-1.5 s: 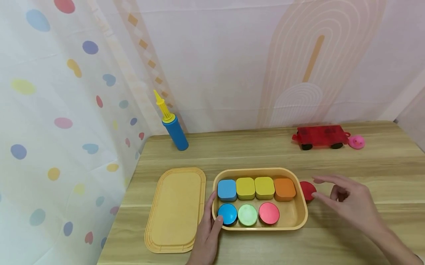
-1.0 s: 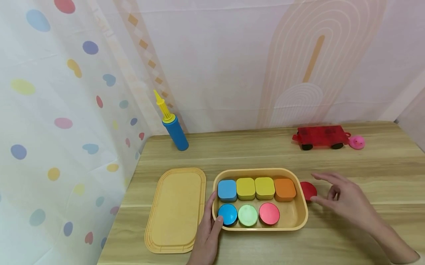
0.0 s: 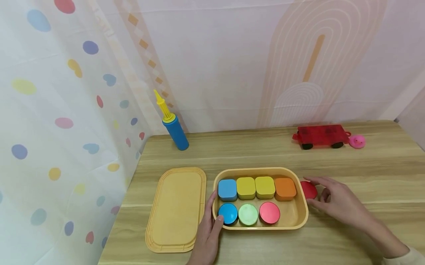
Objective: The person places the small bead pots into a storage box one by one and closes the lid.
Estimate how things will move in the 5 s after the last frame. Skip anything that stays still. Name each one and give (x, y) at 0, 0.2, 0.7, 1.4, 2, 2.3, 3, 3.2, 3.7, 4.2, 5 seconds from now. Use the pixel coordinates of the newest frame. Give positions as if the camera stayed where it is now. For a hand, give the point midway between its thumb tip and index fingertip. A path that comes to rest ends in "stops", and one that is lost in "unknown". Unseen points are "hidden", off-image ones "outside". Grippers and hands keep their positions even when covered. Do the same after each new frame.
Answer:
red round bead pot: (309, 191) (310, 191) (319, 189) (327, 188) (301, 199) (294, 204) (293, 208) (292, 208) (291, 209) (290, 213) (290, 213)
right hand: (294, 191) (295, 192) (307, 189) (316, 189) (291, 201) (284, 203) (277, 208) (276, 209) (276, 211) (277, 209) (285, 201)

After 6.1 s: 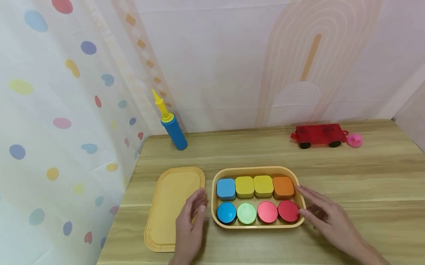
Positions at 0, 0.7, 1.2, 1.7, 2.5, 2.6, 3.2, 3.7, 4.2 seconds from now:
yellow storage box lid: (175, 208) (175, 208) (175, 208) (176, 208) (178, 209) (179, 208) (178, 202) (177, 187) (211, 191)
left hand: (195, 195) (161, 191) (140, 194) (141, 202) (143, 206) (144, 205) (142, 195) (140, 178) (176, 170)
right hand: (286, 197) (287, 197) (287, 197) (287, 197) (287, 198) (287, 199) (289, 202) (299, 187) (285, 168)

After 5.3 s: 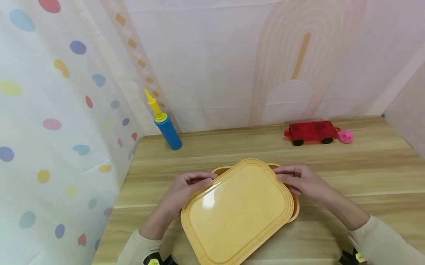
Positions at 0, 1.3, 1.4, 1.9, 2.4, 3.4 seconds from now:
yellow storage box lid: (238, 212) (255, 168) (254, 164) (258, 155) (252, 168) hidden
left hand: (205, 178) (192, 172) (192, 170) (189, 170) (187, 175) unknown
right hand: (264, 173) (289, 163) (290, 162) (299, 154) (290, 163) unknown

